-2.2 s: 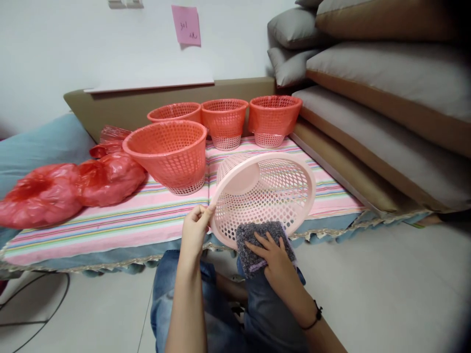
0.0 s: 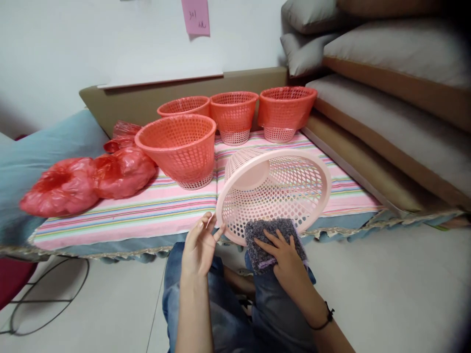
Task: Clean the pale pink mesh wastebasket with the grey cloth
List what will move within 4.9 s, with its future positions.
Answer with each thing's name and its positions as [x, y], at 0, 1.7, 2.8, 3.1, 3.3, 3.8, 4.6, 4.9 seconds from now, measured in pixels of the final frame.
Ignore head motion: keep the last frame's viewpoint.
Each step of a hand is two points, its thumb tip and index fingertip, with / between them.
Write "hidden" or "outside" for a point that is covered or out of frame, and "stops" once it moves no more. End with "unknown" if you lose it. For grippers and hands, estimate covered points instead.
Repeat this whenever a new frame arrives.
grey cleaning cloth: [274, 244] [244, 187] [286, 238] [272, 215] [253, 179] [243, 189] [251, 230] [264, 244]
left hand: [205, 222]/[206, 223] [234, 228]/[226, 212] [230, 221]/[223, 205] [237, 223]/[226, 207] [238, 225]/[228, 207] [233, 223]/[227, 208] [229, 219]/[221, 203] [229, 219]/[222, 204]
right hand: [285, 265]/[254, 239] [242, 195]/[230, 184] [294, 257]/[266, 252] [291, 225]/[261, 205] [255, 191]/[240, 173] [233, 194]/[230, 180] [259, 245]/[237, 230] [278, 268]/[249, 255]

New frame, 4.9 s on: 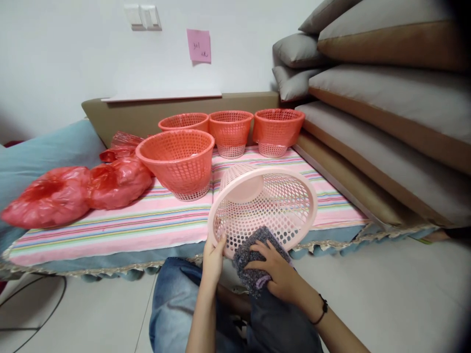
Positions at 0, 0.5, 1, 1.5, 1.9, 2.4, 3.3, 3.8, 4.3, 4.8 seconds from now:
pale pink mesh wastebasket: [262, 210] [266, 210] [271, 209] [272, 212] stops
grey cleaning cloth: [260, 258] [278, 249] [256, 193] [254, 212] [274, 259] [276, 260] [262, 216] [266, 230] [270, 246] [275, 261]
left hand: [226, 231]/[219, 216] [233, 235]/[220, 215] [241, 242]/[230, 220] [240, 240]/[230, 220] [240, 240]/[233, 222] [240, 242]/[233, 228] [241, 241]/[235, 226] [232, 240]/[230, 227] [235, 242]/[233, 228] [232, 240]/[230, 226]
right hand: [274, 283]/[245, 269] [293, 273]/[259, 250] [254, 206]/[243, 189] [256, 221]/[241, 211] [284, 285]/[255, 257] [283, 286]/[255, 258] [278, 228]/[259, 207] unknown

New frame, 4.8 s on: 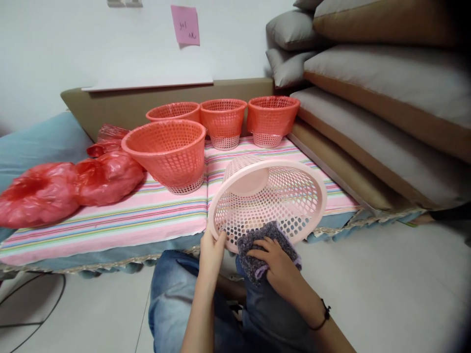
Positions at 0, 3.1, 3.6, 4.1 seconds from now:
grey cleaning cloth: [267, 250] [276, 243] stops
right hand: [273, 270]/[245, 254] [281, 264]/[254, 245] stops

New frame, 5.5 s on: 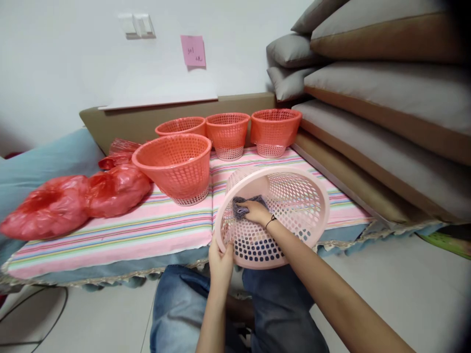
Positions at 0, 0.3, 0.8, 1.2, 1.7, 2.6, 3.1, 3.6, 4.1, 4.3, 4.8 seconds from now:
grey cleaning cloth: [248, 207] [250, 206] [263, 248] [293, 257] [259, 191] [258, 218] [279, 268] [278, 236] [253, 203] [253, 204] [260, 229]
left hand: [232, 237]/[224, 222] [234, 236]/[227, 221] [232, 235]/[225, 218] [225, 221]/[226, 203] [240, 237]/[227, 219] [237, 238]/[226, 218] [236, 241]/[229, 217] [240, 241]/[219, 218] [242, 244]/[232, 221] [242, 245]/[234, 223] [242, 244]/[228, 224]
right hand: [244, 214]/[236, 204] [237, 209]/[238, 202] [260, 268]/[247, 253] [301, 287]/[276, 274] [259, 194]/[253, 181] [250, 230]/[245, 224] [290, 298]/[258, 274] [282, 245]/[269, 235] [244, 206]/[241, 198] [240, 206]/[240, 202] [252, 242]/[246, 226]

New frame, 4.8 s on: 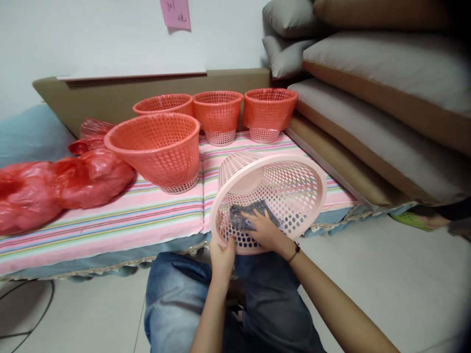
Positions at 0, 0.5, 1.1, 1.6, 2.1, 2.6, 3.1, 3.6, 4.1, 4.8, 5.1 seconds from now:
pale pink mesh wastebasket: [267, 201] [270, 201] [260, 200] [260, 202] [261, 199] [257, 201] [262, 203] [261, 205] [260, 202] [274, 200] [270, 201]
grey cleaning cloth: [252, 217] [275, 254] [245, 186] [240, 196] [262, 250] [274, 240] [241, 191] [251, 216] [282, 241] [251, 187] [248, 193]
right hand: [243, 230]/[238, 214] [279, 279]/[251, 255] [252, 195]/[240, 176] [230, 206]/[226, 197] [270, 277]/[242, 253] [281, 261]/[253, 240] [235, 199]/[226, 187] [249, 232]/[231, 218] [285, 267]/[257, 255] [246, 194]/[236, 181] [241, 200]/[233, 192]

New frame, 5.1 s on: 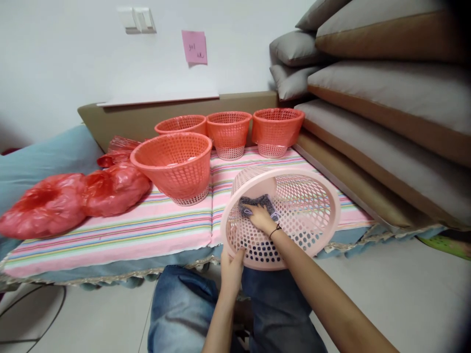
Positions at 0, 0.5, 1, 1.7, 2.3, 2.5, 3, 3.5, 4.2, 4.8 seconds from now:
pale pink mesh wastebasket: [280, 217] [281, 218] [270, 218] [275, 219] [272, 219] [274, 218] [265, 211] [269, 219] [267, 218] [273, 217]
grey cleaning cloth: [257, 208] [273, 252] [289, 262] [274, 253] [262, 246] [272, 267] [282, 239] [246, 208] [291, 262] [258, 189]
left hand: [245, 246]/[234, 228] [244, 247]/[234, 229] [224, 236]/[219, 215] [239, 249]/[227, 226] [235, 242]/[223, 227] [235, 241]/[225, 227] [231, 230]/[212, 211] [229, 245]/[222, 226] [228, 244]/[221, 220] [238, 244]/[231, 228]
right hand: [250, 215]/[243, 206] [281, 279]/[249, 255] [298, 288]/[265, 271] unknown

